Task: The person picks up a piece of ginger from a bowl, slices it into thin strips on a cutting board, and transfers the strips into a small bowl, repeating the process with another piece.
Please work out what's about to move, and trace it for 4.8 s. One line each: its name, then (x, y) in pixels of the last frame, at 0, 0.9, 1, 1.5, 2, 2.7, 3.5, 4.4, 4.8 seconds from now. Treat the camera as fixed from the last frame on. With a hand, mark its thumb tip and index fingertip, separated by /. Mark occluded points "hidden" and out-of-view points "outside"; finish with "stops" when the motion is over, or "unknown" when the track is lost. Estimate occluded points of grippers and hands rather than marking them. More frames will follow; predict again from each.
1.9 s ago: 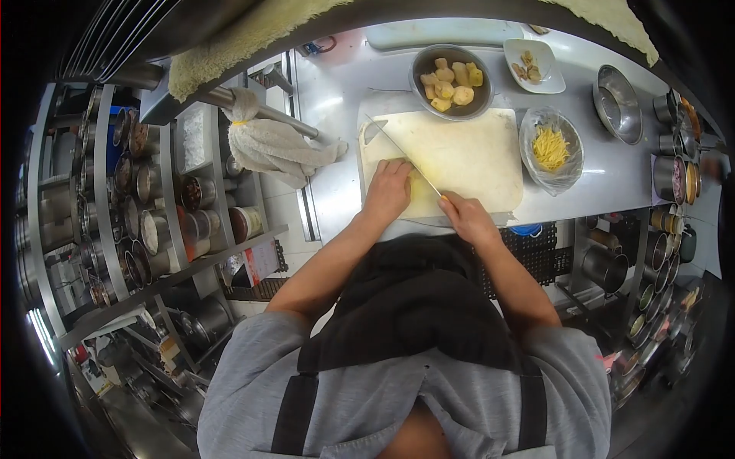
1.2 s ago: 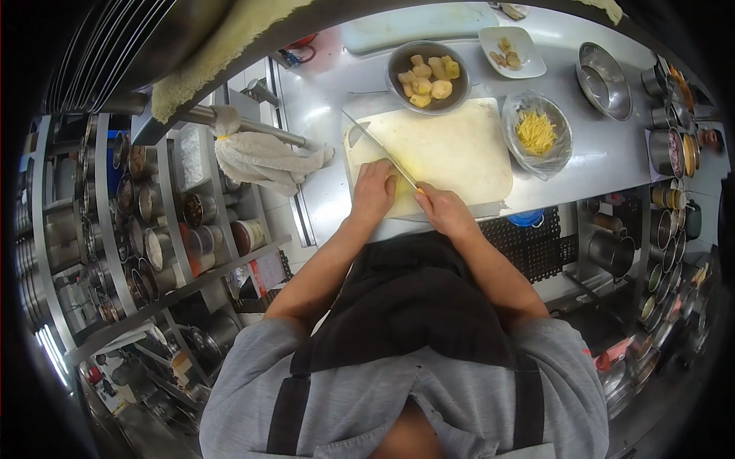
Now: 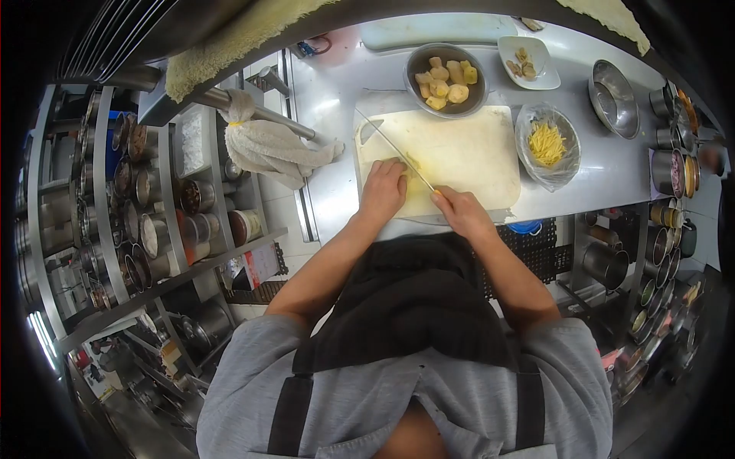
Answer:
right hand: (435, 192)/(437, 192) (432, 193)/(433, 194) (423, 186)/(426, 185) (421, 182)/(423, 181) (442, 200)/(442, 199) (423, 188)/(426, 186) (423, 190)/(426, 188) (423, 188)/(426, 187) (424, 195)/(427, 194)

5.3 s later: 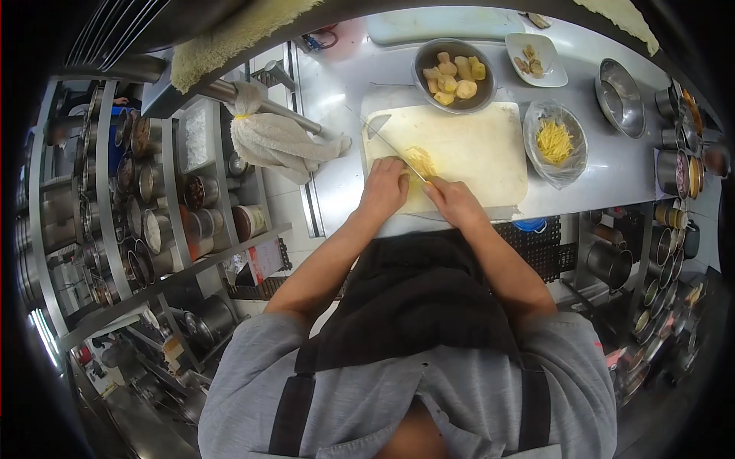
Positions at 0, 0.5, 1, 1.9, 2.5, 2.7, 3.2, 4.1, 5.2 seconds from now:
chef's knife with orange handle: (405, 162) (406, 160) (403, 159) (404, 165) (408, 165) (408, 170) (418, 179) (418, 177) (403, 170)
right hand: (426, 185)/(430, 184) (429, 186)/(431, 184) (425, 184)/(428, 184) (425, 189)/(428, 188) (431, 190)/(434, 192) (429, 194)/(432, 193) (443, 209)/(443, 208) (442, 206)/(445, 205) (425, 195)/(429, 194)

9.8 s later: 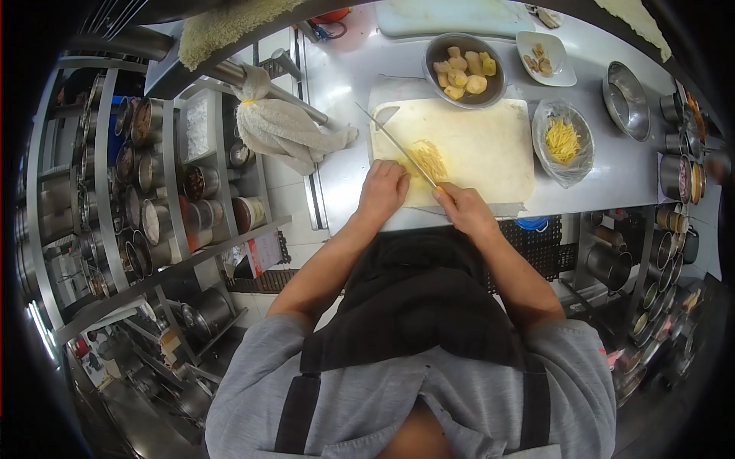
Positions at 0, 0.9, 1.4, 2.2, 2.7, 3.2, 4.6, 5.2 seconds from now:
chef's knife with orange handle: (415, 163) (407, 166) (414, 173) (404, 159) (402, 158) (401, 157) (452, 153) (496, 140)
left hand: (405, 173)/(403, 170) (401, 169)/(401, 166) (398, 164)/(399, 161) (401, 168)/(403, 164) (401, 167)/(402, 165) (401, 168)/(401, 165) (411, 176)/(408, 146) (432, 139)/(435, 135)
right hand: (437, 190)/(439, 190) (429, 190)/(432, 190) (436, 200)/(438, 200) (425, 185)/(430, 188) (424, 185)/(428, 188) (423, 183)/(427, 189) (456, 183)/(459, 190) (495, 184)/(493, 179)

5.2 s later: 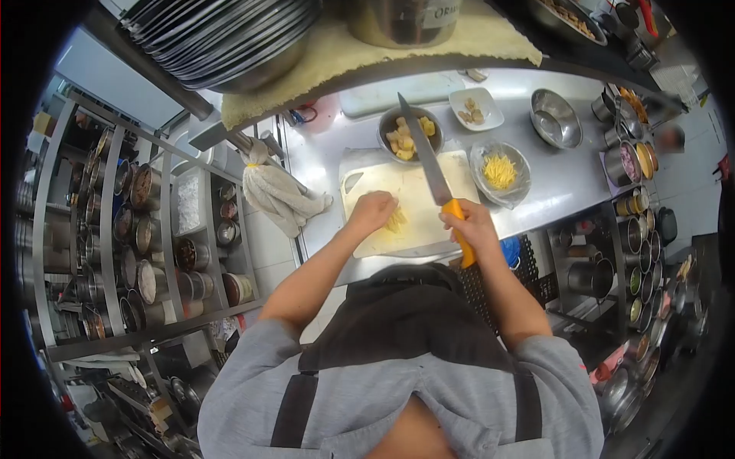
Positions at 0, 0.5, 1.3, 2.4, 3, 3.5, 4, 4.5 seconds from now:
chef's knife with orange handle: (435, 179) (463, 228) (439, 244) (536, 268) (540, 229) (527, 202) (527, 263) (464, 234)
bunch of thin ginger strips: (393, 217) (399, 216) (391, 216) (506, 157) (515, 169) (514, 159) (509, 166) hidden
left hand: (390, 193)/(392, 190) (398, 221)/(401, 210) (386, 214)/(382, 201) (513, 147)/(508, 144) (510, 187)/(515, 162) (506, 152)/(525, 174) (509, 169)/(511, 168) (375, 131)/(374, 123)
right hand: (441, 212)/(441, 211) (471, 262)/(478, 248) (445, 271)/(450, 250) (534, 297)/(542, 280) (533, 260)/(535, 242) (524, 233)/(522, 231) (516, 293)/(519, 285) (480, 267)/(484, 252)

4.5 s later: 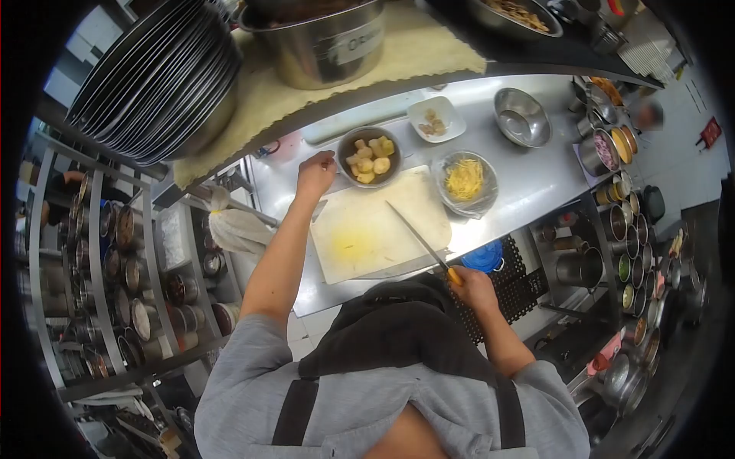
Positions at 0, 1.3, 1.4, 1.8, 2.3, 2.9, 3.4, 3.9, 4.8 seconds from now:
knobby piece of peeled ginger: hidden hidden hidden (372, 156) (352, 157) hidden hidden (367, 141) (376, 147)
left hand: (332, 159)/(331, 150) (392, 149)/(384, 135) (395, 155)/(386, 137) (371, 165)/(367, 137) (351, 160)/(338, 141) (363, 165)/(371, 156) (353, 160)/(354, 155) (368, 135)/(368, 130) (370, 158)/(369, 142)

